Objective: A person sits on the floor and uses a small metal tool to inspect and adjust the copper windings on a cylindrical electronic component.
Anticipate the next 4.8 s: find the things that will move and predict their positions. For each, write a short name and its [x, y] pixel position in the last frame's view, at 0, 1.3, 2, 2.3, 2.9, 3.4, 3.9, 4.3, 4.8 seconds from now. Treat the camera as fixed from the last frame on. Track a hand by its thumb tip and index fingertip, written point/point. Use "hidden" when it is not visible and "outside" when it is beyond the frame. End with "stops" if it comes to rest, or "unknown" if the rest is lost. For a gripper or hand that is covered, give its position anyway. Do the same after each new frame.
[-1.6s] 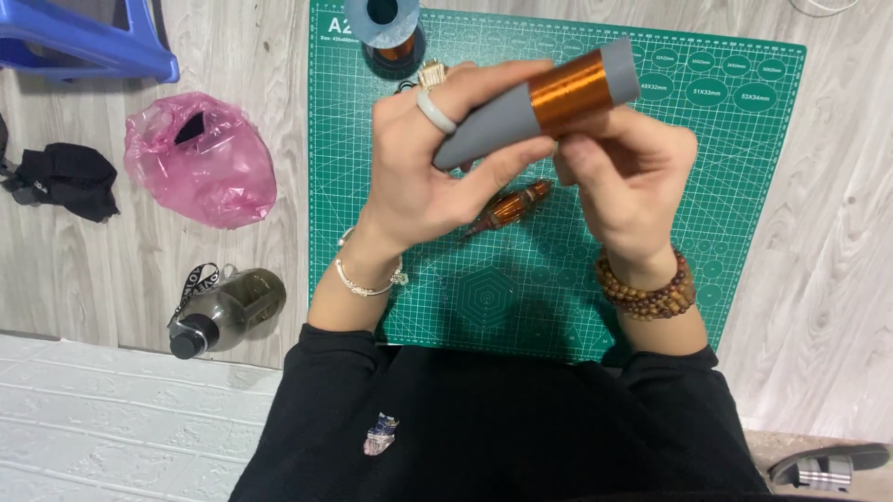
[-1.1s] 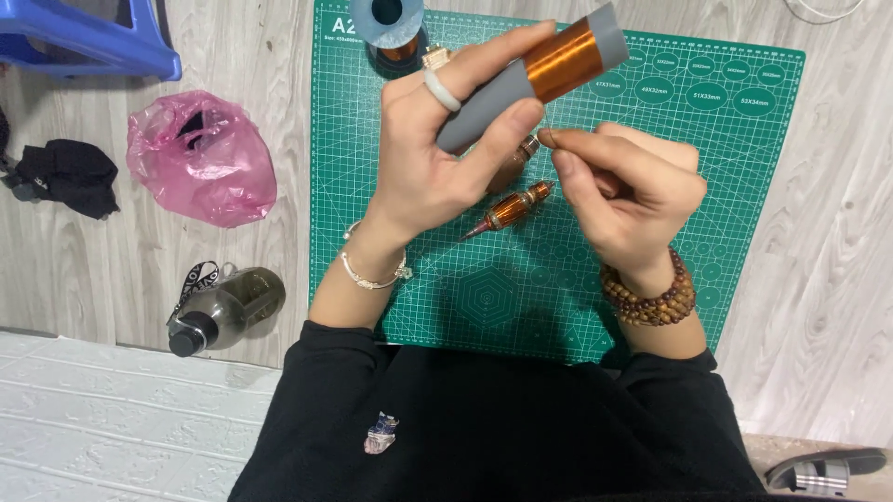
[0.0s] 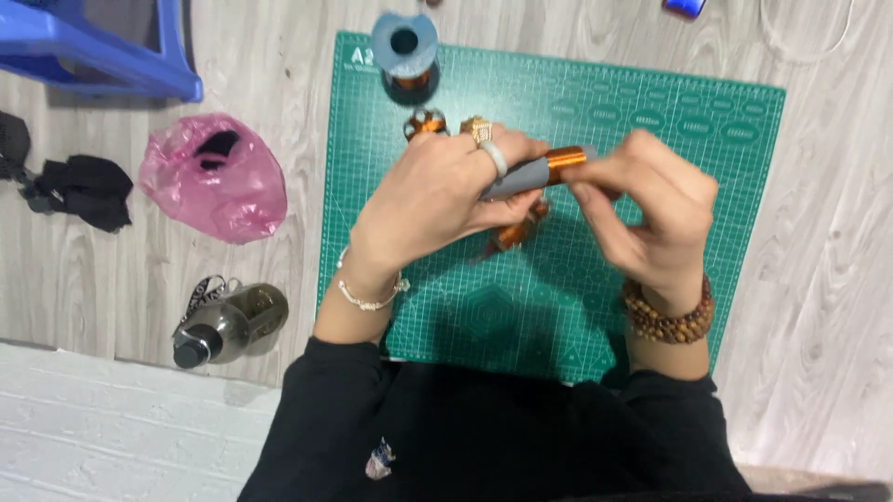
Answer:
gray tube with copper wire winding: [537, 173] [537, 215] [529, 208] [532, 218] [560, 236] [575, 249] [544, 216] [536, 231] [508, 262]
left hand: [534, 191]/[534, 146] [542, 230]/[537, 197] [532, 223]/[531, 199] [530, 234]/[530, 206] [558, 270]/[559, 221] [567, 280]/[593, 232] [552, 254]/[560, 187] [542, 266]/[547, 206] [530, 300]/[505, 231]
right hand: [568, 180]/[570, 172] [554, 210]/[555, 194] [559, 203]/[566, 208] [558, 186]/[573, 195] [566, 192]/[582, 194] [562, 189]/[570, 189] [537, 151]/[547, 157] [539, 132]/[540, 139] [516, 145]/[519, 151]

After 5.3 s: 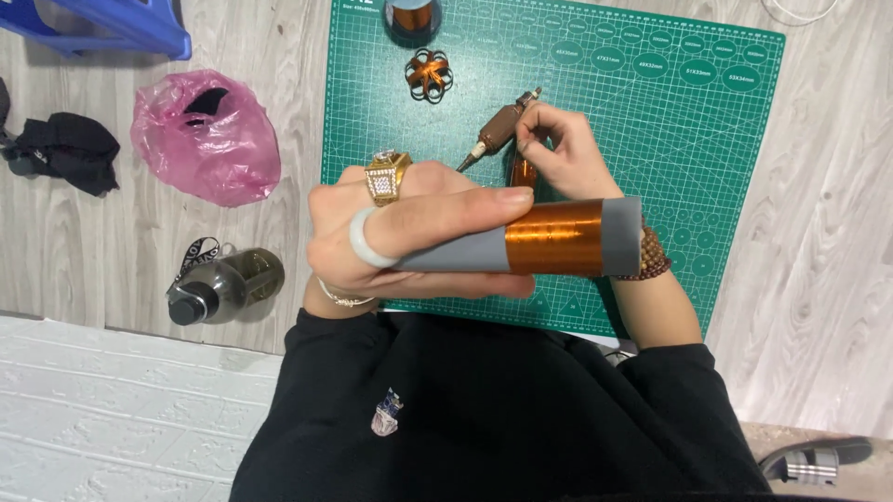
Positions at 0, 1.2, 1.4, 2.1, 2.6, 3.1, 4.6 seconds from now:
gray tube with copper wire winding: [513, 241] [515, 283] [495, 319] [492, 359] [532, 247] [569, 17] [485, 48]
copper-wound armature with pointed shaft: [523, 172] [551, 150] [556, 146] [546, 146] stops
left hand: [543, 278]/[512, 201] [548, 310]/[517, 251] [520, 345]/[506, 285] [512, 377]/[522, 330] [543, 265]/[549, 213] [550, 7]/outside [480, 28]/[496, 33]
right hand: [521, 145]/[522, 147] [525, 197]/[530, 181] [523, 223]/[535, 198] [497, 355]/[487, 338] [498, 355]/[483, 339] [469, 215]/[455, 156] [440, 142]/[430, 129]

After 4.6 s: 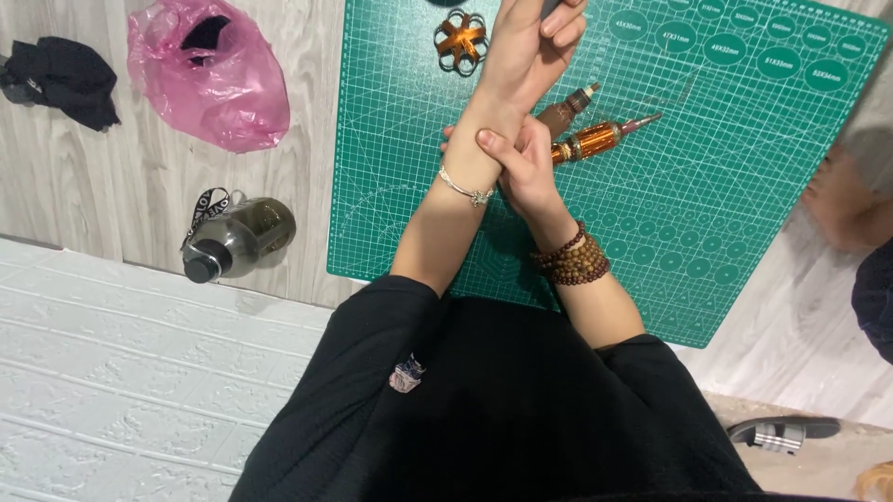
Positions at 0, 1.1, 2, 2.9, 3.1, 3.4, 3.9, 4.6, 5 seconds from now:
left hand: outside outside/[546, 18] outside/[546, 18] outside outside outside/[569, 1] stops

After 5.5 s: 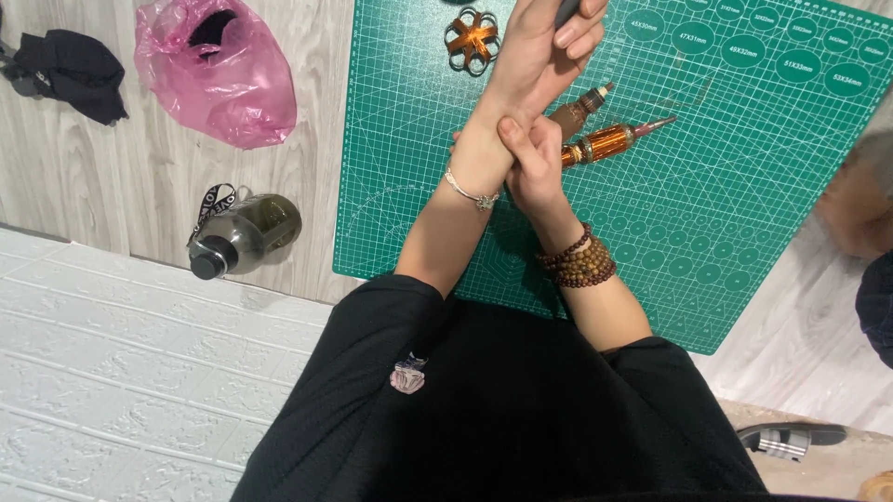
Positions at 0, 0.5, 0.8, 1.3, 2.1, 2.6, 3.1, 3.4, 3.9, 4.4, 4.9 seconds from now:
gray tube with copper wire winding: [567, 11] [568, 11] [567, 11] [566, 11] [566, 12] [564, 13] [563, 13] [563, 13] [568, 6] outside outside
left hand: outside/[587, 0] outside outside outside outside outside outside/[586, 0] outside/[585, 2] outside outside outside

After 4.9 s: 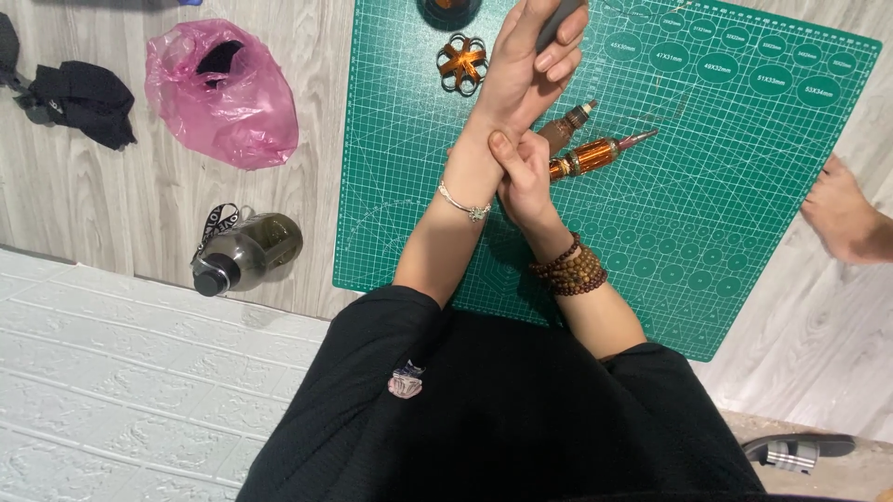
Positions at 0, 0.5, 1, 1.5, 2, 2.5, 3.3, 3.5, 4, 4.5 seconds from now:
gray tube with copper wire winding: [560, 15] outside [674, 207] [681, 327] [666, 365] [664, 347] [704, 184] [663, 191] [637, 107] [605, 117]
left hand: outside/[575, 3] outside [681, 239]/[703, 178] [651, 313]/[707, 309] [637, 334]/[699, 353] [639, 338]/[696, 330] [681, 174]/[737, 152] [652, 203]/[701, 160] [649, 146]/[670, 73] [590, 149]/[615, 83]
right hand: [495, 138]/[479, 138] [493, 140]/[471, 122] [730, 271]/[842, 194] [680, 339]/[774, 310] [664, 375]/[756, 370] [665, 366]/[716, 335] [697, 181]/[745, 148] [859, 170]/[680, 101] [641, 177]/[626, 173] [622, 184]/[623, 179]

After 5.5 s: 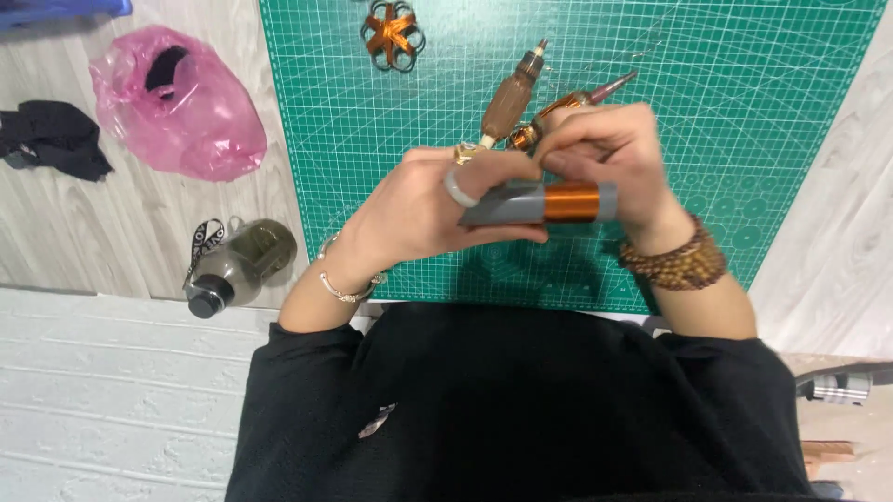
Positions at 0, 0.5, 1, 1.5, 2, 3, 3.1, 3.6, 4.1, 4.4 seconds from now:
gray tube with copper wire winding: [540, 204] [522, 210] [522, 200] [511, 219] [479, 202] [499, 203] [501, 204] [512, 227] [520, 229] [514, 211]
left hand: [535, 235]/[538, 181] [534, 238]/[537, 181] [538, 229]/[540, 170] [522, 236]/[508, 192] [490, 228]/[481, 177] [496, 212]/[501, 191] [498, 218]/[501, 194] [512, 248]/[514, 205] [519, 253]/[503, 214] [514, 240]/[520, 189]
right hand: [543, 164]/[539, 166] [522, 180]/[514, 172] [520, 200]/[516, 199] [509, 226]/[511, 219] [509, 247]/[506, 247] [533, 176]/[532, 174] [530, 177]/[530, 174] [530, 185]/[529, 182] [522, 197]/[524, 198] [515, 193]/[524, 200]

